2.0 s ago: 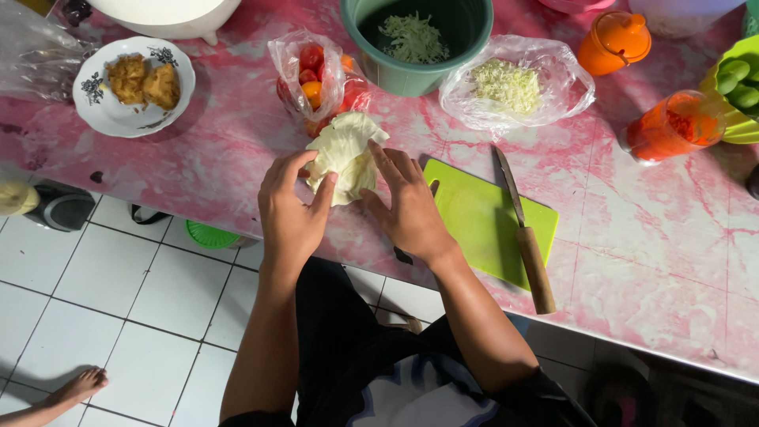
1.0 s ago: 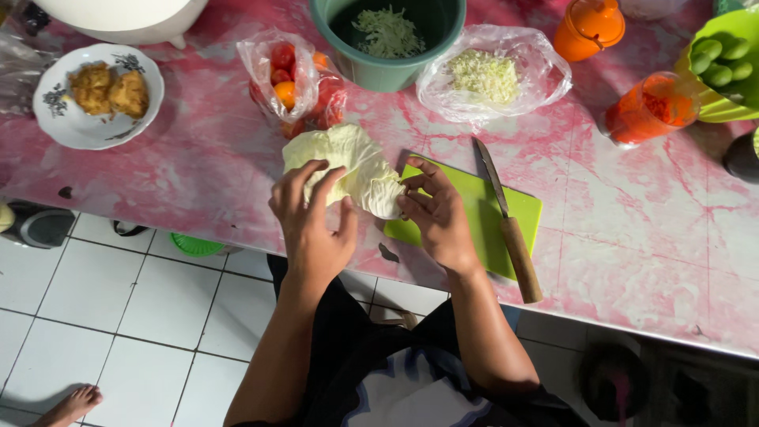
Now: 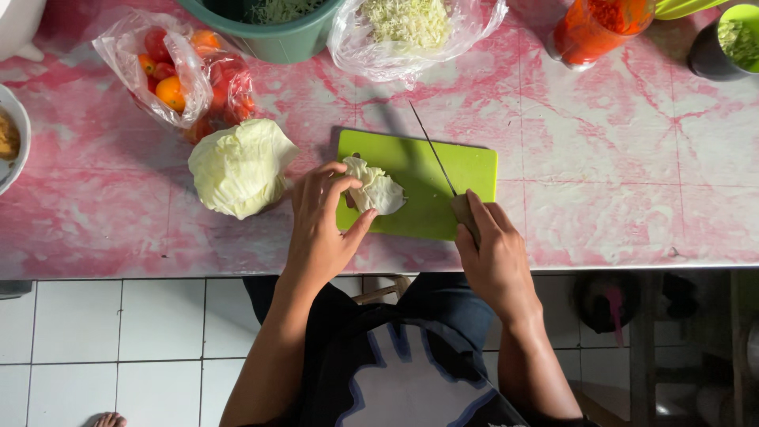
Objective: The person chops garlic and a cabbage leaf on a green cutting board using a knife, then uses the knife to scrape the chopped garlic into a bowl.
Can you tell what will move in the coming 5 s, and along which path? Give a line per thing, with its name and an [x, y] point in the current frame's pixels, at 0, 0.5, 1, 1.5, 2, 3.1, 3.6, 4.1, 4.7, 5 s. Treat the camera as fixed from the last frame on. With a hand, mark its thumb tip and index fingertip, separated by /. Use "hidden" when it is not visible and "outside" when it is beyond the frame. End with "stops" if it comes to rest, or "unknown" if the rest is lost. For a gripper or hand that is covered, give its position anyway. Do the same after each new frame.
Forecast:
cabbage leaf: [375, 187] [364, 185] [362, 177] [364, 175] [360, 179] [374, 174] [374, 174] [374, 174] [365, 188] [366, 191]
knife with wooden handle: [457, 197] [436, 233] [425, 237] [415, 231] [430, 235] [470, 218] [476, 203] [470, 134] [470, 120] [457, 144]
left hand: [374, 211]/[356, 181] [373, 205]/[359, 182] [384, 205]/[386, 188] [390, 201]/[388, 187] [362, 200]/[349, 177] [403, 191]/[417, 182] [433, 214]/[433, 210] [401, 63]/[399, 59] [366, 166]/[363, 132] [379, 192]/[369, 157]
right hand: [464, 228]/[470, 192] [445, 262]/[449, 218] [431, 269]/[430, 231] [436, 272]/[427, 227] [433, 267]/[438, 227] [472, 245]/[477, 210] [478, 232]/[484, 197] [472, 159]/[478, 127] [472, 146]/[474, 116] [456, 176]/[462, 139]

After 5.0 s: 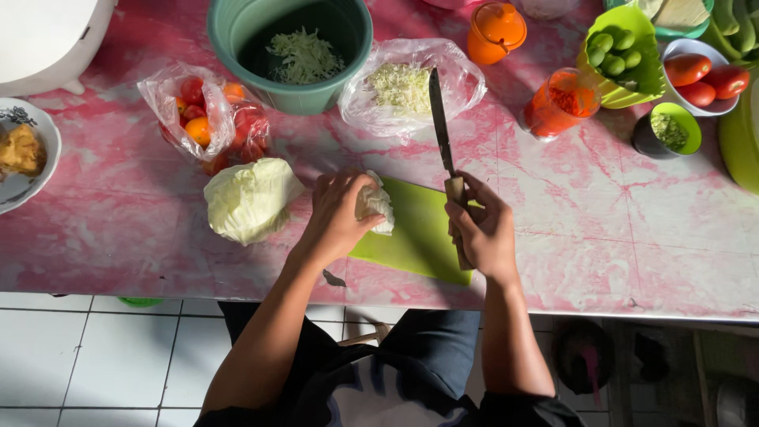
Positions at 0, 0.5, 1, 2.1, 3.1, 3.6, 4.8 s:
cabbage leaf: [377, 205] [407, 191] [417, 187] [432, 189] [428, 178] [424, 177] [424, 172]
knife with wooden handle: [453, 178] [440, 233] [434, 242] [437, 253] [427, 240] [422, 239] [421, 238]
left hand: [380, 216]/[374, 183] [388, 202]/[401, 186] [399, 206]/[404, 188] [405, 205]/[411, 169] [411, 217]/[413, 205] stops
right hand: [451, 207]/[457, 175] [436, 262]/[446, 227] [431, 266]/[443, 234] [433, 277]/[444, 245] [419, 279]/[431, 243] [416, 281]/[425, 241] [408, 278]/[424, 239]

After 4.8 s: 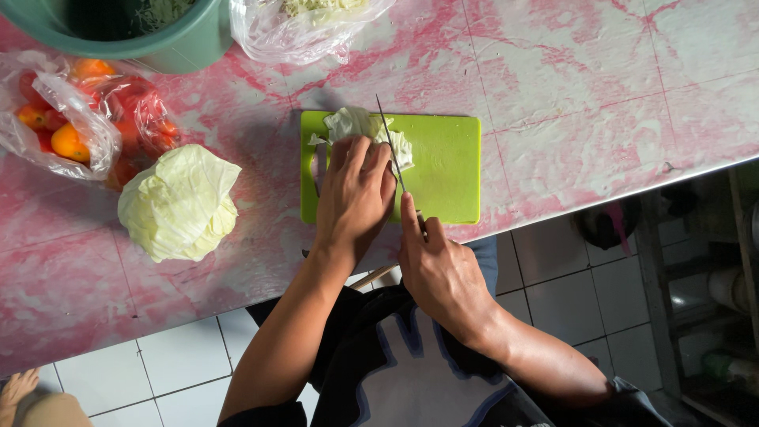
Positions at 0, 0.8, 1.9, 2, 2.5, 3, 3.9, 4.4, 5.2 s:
cabbage leaf: [370, 132] [366, 129] [362, 136] [363, 136] [366, 136] [361, 141] [363, 139] [355, 145] [357, 143]
knife with wooden handle: [406, 195] [400, 177] [386, 192] [388, 191] [390, 186] [396, 196] [381, 179] [392, 191] [370, 182]
left hand: [386, 171]/[383, 153] [376, 159]/[378, 142] [366, 163]/[366, 143] [368, 164]/[367, 143] [364, 162]/[367, 147] [366, 165]/[363, 149] [361, 160]/[363, 152] [355, 162]/[347, 150] [349, 165]/[348, 154]
right hand: [405, 246]/[409, 196] [398, 233]/[406, 181] [385, 249]/[391, 196] [387, 248]/[391, 196] [389, 244]/[396, 189] [394, 250]/[404, 200] [384, 240]/[386, 180] [395, 248]/[396, 192] [377, 242]/[376, 185]

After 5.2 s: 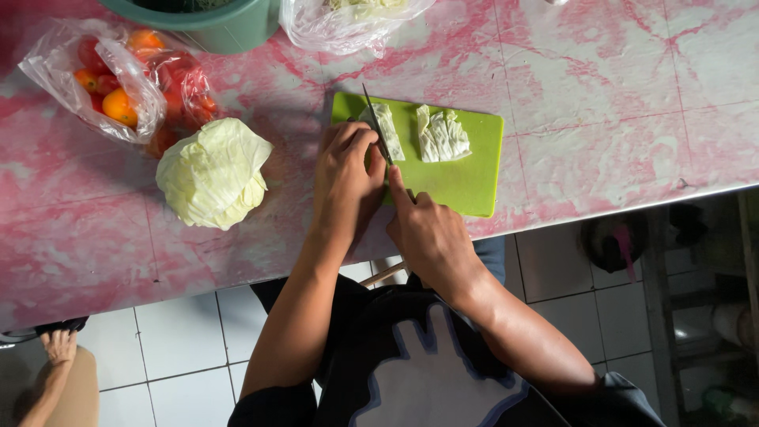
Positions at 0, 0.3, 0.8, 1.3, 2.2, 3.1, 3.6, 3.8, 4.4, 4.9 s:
cabbage leaf: [382, 127] [391, 123] [397, 135] [342, 144] [426, 151] [429, 163] [429, 151] stops
knife with wooden handle: [391, 165] [398, 164] [471, 199] [391, 191] [463, 201] [438, 183] [437, 189] [435, 188] [436, 176] [441, 178]
left hand: [373, 148]/[373, 137] [367, 152]/[366, 138] [340, 169]/[346, 148] [317, 162]/[311, 156] [430, 167]/[430, 148] [426, 165]/[426, 154] [422, 163]/[422, 156] [423, 163]/[425, 152] [420, 166]/[421, 156] [421, 154]/[421, 148]
right hand: [393, 224]/[397, 168] [402, 216]/[401, 162] [460, 226]/[475, 175] [394, 241]/[393, 190] [456, 230]/[469, 176] [431, 233]/[441, 184] [428, 239]/[438, 192] [424, 240]/[438, 193] [432, 227]/[438, 179] [433, 225]/[443, 180]

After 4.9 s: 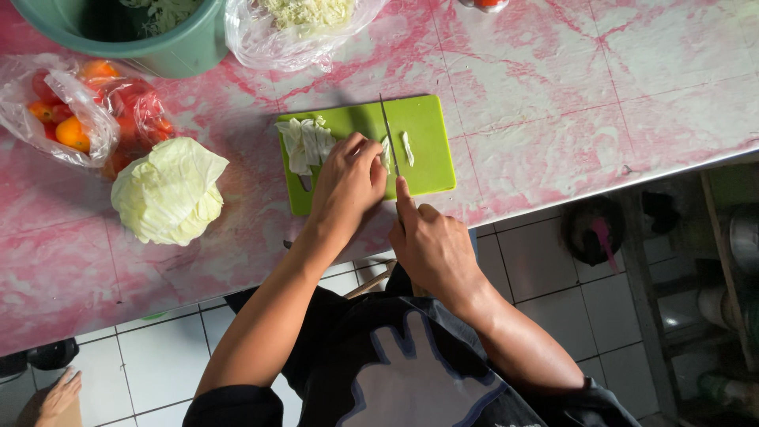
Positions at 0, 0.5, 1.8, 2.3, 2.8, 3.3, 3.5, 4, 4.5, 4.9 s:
cabbage leaf: [384, 154] [389, 148] [388, 153] [383, 150] [383, 148] [379, 154] [380, 153] [311, 136] [305, 141] [330, 140]
knife with wooden handle: [398, 177] [393, 173] [393, 171] [398, 173] [388, 172] [388, 177] [386, 176] [380, 180] [417, 177] [410, 188]
left hand: [377, 155]/[377, 149] [380, 162]/[378, 159] [378, 155]/[380, 151] [379, 156]/[379, 143] [375, 158]/[377, 155] [373, 158]/[376, 151] [374, 158]/[375, 151] [372, 163]/[368, 159] [319, 166]/[304, 136] [351, 166]/[341, 146]
right hand: [395, 223]/[401, 179] [386, 230]/[397, 177] [392, 224]/[396, 176] [396, 226]/[402, 180] [386, 231]/[391, 178] [385, 229]/[393, 181] [384, 232]/[389, 182] [381, 237]/[383, 182] [410, 221]/[419, 169] [407, 234]/[410, 183]

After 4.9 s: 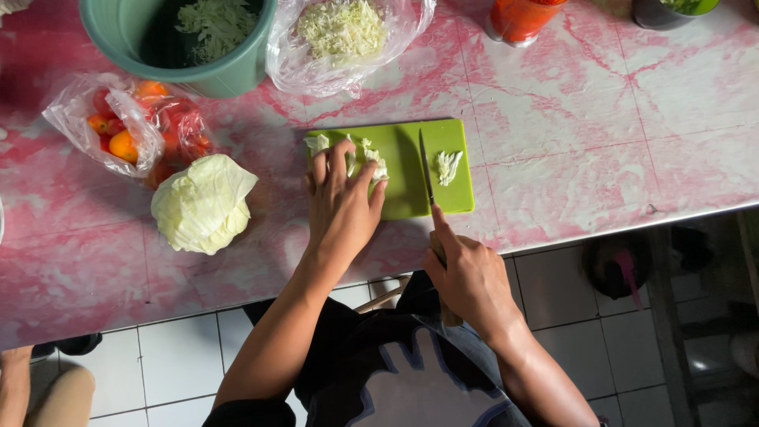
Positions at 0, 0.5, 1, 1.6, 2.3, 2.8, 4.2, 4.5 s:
cabbage leaf: [363, 161] [406, 176] [417, 177] [415, 183] [415, 180] [418, 172] [419, 174] [413, 179]
knife with wooden handle: [434, 210] [436, 208] [435, 204] [425, 206] [421, 206] [421, 208] [419, 198] [438, 201]
left hand: [381, 186]/[372, 167] [383, 188]/[406, 165] [410, 186]/[410, 180] [408, 188]/[413, 176] [406, 193]/[412, 181] [409, 189]/[412, 176] [408, 188]/[409, 181] [407, 190]/[411, 171]
right hand: [429, 254]/[435, 206] [430, 254]/[439, 203] [428, 253]/[436, 202] [418, 255]/[427, 209] [412, 254]/[424, 209] [409, 258]/[423, 210] [411, 252]/[422, 203] [424, 244]/[439, 199]

